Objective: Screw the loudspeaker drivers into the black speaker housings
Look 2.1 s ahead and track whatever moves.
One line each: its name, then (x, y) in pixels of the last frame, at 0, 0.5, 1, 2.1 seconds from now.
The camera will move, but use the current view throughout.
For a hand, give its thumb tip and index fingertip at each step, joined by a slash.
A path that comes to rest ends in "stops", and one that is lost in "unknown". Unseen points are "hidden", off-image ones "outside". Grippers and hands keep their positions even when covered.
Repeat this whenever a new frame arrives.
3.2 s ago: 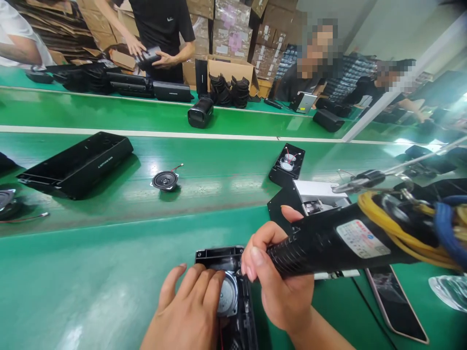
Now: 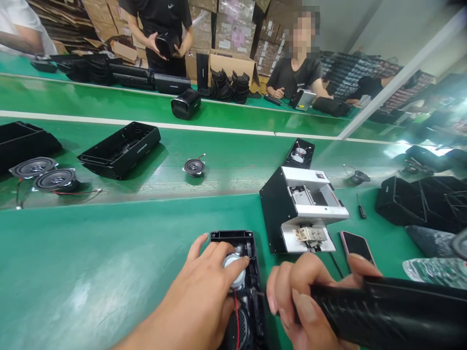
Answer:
black electric screwdriver with yellow and blue cords: (394, 313) (444, 330) outside (401, 300)
black speaker housing: (241, 292) (242, 287) (229, 254) (244, 287)
round loudspeaker driver with red wire: (233, 270) (239, 273) (232, 256) (233, 268)
left hand: (224, 292)/(249, 268) (243, 292)/(256, 307) (311, 294)/(326, 314) (224, 275)/(245, 273)
right hand: (303, 287)/(352, 257) (352, 308)/(414, 276) (411, 234)/outside (308, 278)/(365, 247)

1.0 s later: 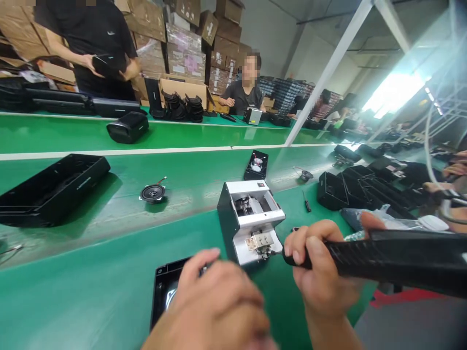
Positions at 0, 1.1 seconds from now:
black electric screwdriver with yellow and blue cords: (401, 261) (290, 302)
black speaker housing: (168, 297) (192, 330)
round loudspeaker driver with red wire: (172, 297) (180, 310)
left hand: (252, 313)/(267, 330) (175, 321)/(201, 309)
right hand: (309, 233)/(362, 216) (234, 302)/(271, 257)

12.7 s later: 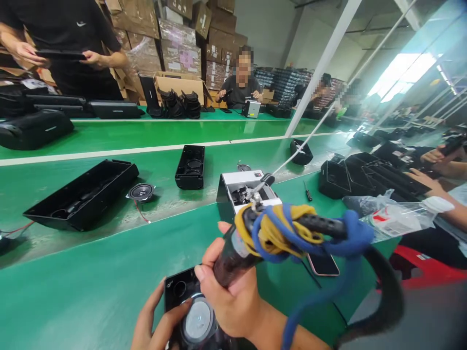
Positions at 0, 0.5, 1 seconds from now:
black electric screwdriver with yellow and blue cords: (239, 248) (357, 196) (335, 326)
right hand: (202, 268)/(219, 232) (277, 212)/(307, 185) (264, 313)/(316, 277)

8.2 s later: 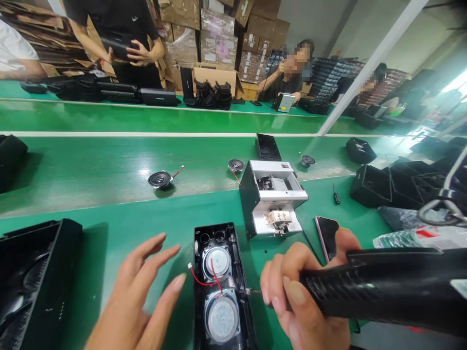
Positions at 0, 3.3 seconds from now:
black electric screwdriver with yellow and blue cords: (387, 286) (360, 178)
right hand: (295, 278)/(343, 235) (294, 198)/(301, 185)

